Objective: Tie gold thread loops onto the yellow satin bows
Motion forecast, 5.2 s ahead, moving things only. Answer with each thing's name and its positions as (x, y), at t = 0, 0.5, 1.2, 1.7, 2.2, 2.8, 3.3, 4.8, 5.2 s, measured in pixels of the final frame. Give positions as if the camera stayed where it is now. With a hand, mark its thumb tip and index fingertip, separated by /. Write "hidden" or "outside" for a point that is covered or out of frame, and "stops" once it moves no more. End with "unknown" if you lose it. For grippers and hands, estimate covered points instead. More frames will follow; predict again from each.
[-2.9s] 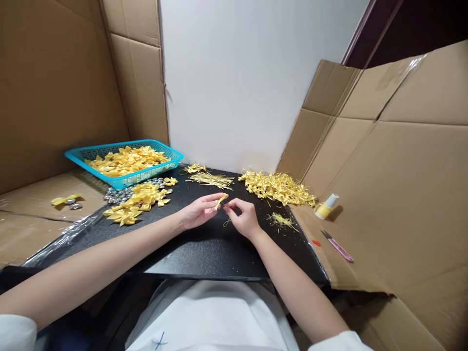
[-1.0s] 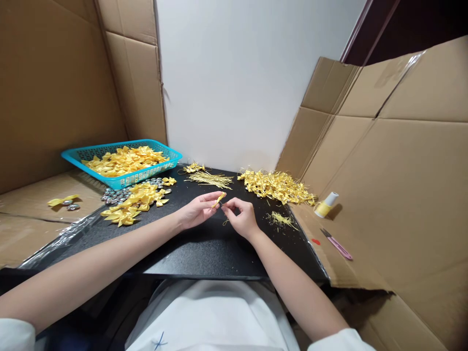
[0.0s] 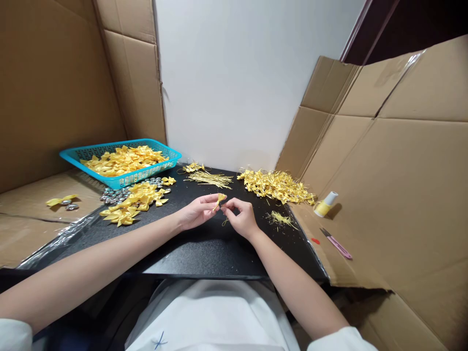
yellow satin bow: (220, 200) (222, 204) (221, 205) (223, 203) (222, 207) (220, 206) (212, 206) hidden hidden
gold thread: (224, 221) (223, 218) (219, 221) (224, 221) (222, 220) (237, 195) (223, 213) stops
left hand: (219, 207)/(222, 197) (221, 209)/(224, 199) (223, 208)/(226, 198) (224, 209)/(226, 197) (224, 210)/(227, 198) (220, 212)/(224, 204) (182, 192)/(183, 189) (221, 195)/(216, 204) (221, 195)/(216, 203)
right hand: (223, 208)/(223, 213) (222, 207)/(222, 210) (222, 205)/(221, 203) (233, 195)/(231, 195) (224, 204)/(224, 207) (256, 184)/(253, 186) (226, 203)/(227, 205) (224, 209)/(222, 211) (223, 209)/(221, 210)

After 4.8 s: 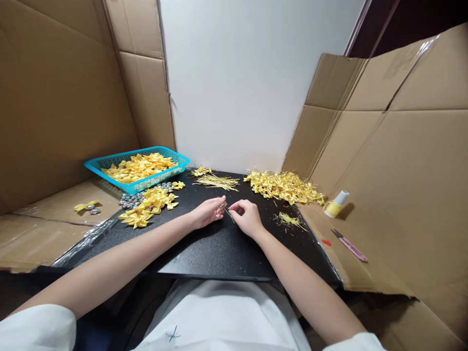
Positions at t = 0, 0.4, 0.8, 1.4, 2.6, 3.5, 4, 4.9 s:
yellow satin bow: hidden hidden hidden hidden (229, 217) (234, 218) (232, 210) (234, 201)
gold thread: (230, 214) (231, 214) (231, 215) (230, 215) (226, 200) (240, 207) (241, 210) (234, 218)
small silver bell: (223, 207) (223, 207) (223, 206) (227, 208) (227, 216) (230, 218) stops
left hand: (227, 197)/(223, 206) (227, 197)/(223, 205) (227, 196)/(223, 204) (228, 203)/(227, 203) (233, 182)/(230, 186) (233, 221)/(227, 217) (233, 212)/(228, 212) (235, 205)/(229, 204)
right hand: (231, 211)/(229, 213) (230, 211)/(228, 212) (230, 211)/(228, 212) (226, 210)/(228, 210) (226, 219)/(226, 213) (252, 186)/(244, 192) (253, 192)/(256, 203) (238, 205)/(236, 216)

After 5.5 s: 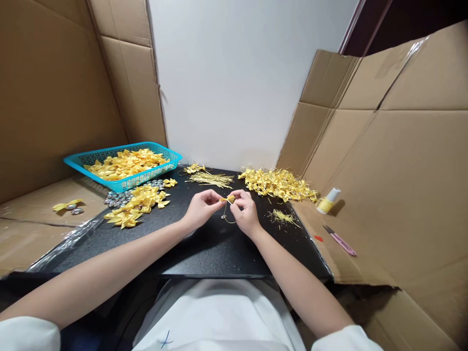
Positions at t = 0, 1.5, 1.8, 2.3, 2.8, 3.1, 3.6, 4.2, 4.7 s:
yellow satin bow: (227, 199) (227, 199) (227, 198) (228, 201) (228, 203) (229, 202) (229, 205) (228, 208) (228, 210)
gold thread: (228, 219) (224, 215) (227, 218) (227, 217) (226, 217) (224, 213) (227, 213) (238, 201) (244, 198)
small silver bell: (223, 216) (223, 210) (226, 226) (227, 226) (225, 225) (223, 220) (223, 221) (226, 213) (226, 212)
left hand: (228, 203)/(222, 204) (224, 204)/(223, 204) (223, 201)/(222, 201) (224, 203)/(222, 202) (225, 204)/(223, 204) (225, 205)/(223, 205) (225, 206)/(225, 206) (225, 209)/(226, 208) (227, 211)/(228, 212)
right hand: (232, 204)/(233, 216) (229, 205)/(224, 211) (225, 203)/(224, 208) (221, 207)/(224, 202) (222, 207)/(225, 204) (225, 202)/(225, 202) (229, 197)/(229, 200) (250, 183)/(252, 188) (265, 179)/(268, 180)

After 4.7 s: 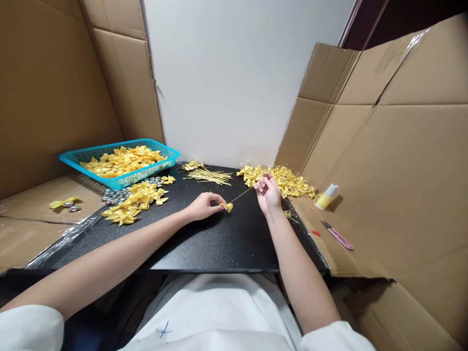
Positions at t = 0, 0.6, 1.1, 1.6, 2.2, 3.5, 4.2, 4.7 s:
yellow satin bow: (227, 207) (228, 203) (221, 198) (223, 206) (226, 208) (228, 210) (224, 207) (224, 219)
gold thread: (242, 194) (244, 192) (237, 201) (238, 202) (240, 202) (244, 199) (243, 198) (240, 206)
small silver bell: (224, 209) (224, 204) (219, 197) (221, 203) (223, 211) hidden (221, 208) hidden
left hand: (226, 207)/(226, 208) (226, 204)/(222, 205) (223, 197)/(219, 190) (228, 204)/(226, 202) (228, 204)/(230, 202) (231, 213)/(230, 207) (226, 213)/(230, 202) (225, 221)/(227, 223)
right hand: (263, 175)/(266, 176) (267, 177)/(270, 178) (252, 187)/(255, 189) (252, 188)/(255, 188) (253, 190)/(256, 188) (262, 185)/(266, 185) (263, 185)/(265, 183) (251, 187)/(253, 186)

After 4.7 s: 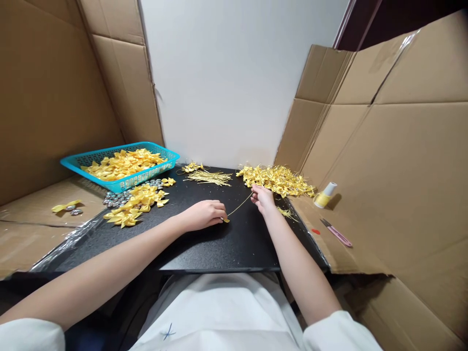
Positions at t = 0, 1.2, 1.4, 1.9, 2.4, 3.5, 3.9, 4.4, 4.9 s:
gold thread: (240, 206) (228, 204) (228, 204) (229, 213) stops
gold tie strand: hidden hidden hidden hidden (207, 179) (220, 198) (218, 195) stops
left hand: (225, 221)/(227, 224) (228, 239)/(232, 225) (229, 235)/(232, 225) (227, 215)/(229, 216) (205, 189)/(199, 175) (215, 202)/(214, 206) (214, 196)/(210, 200) (216, 195)/(212, 193) (214, 196)/(221, 190)
right hand: (251, 188)/(252, 187) (222, 183)/(223, 182) (220, 182)/(222, 180) (220, 180)/(217, 181) (214, 181)/(214, 183) (226, 197)/(227, 201) (223, 199)/(223, 202) (221, 197)/(228, 196) (223, 195)/(230, 192)

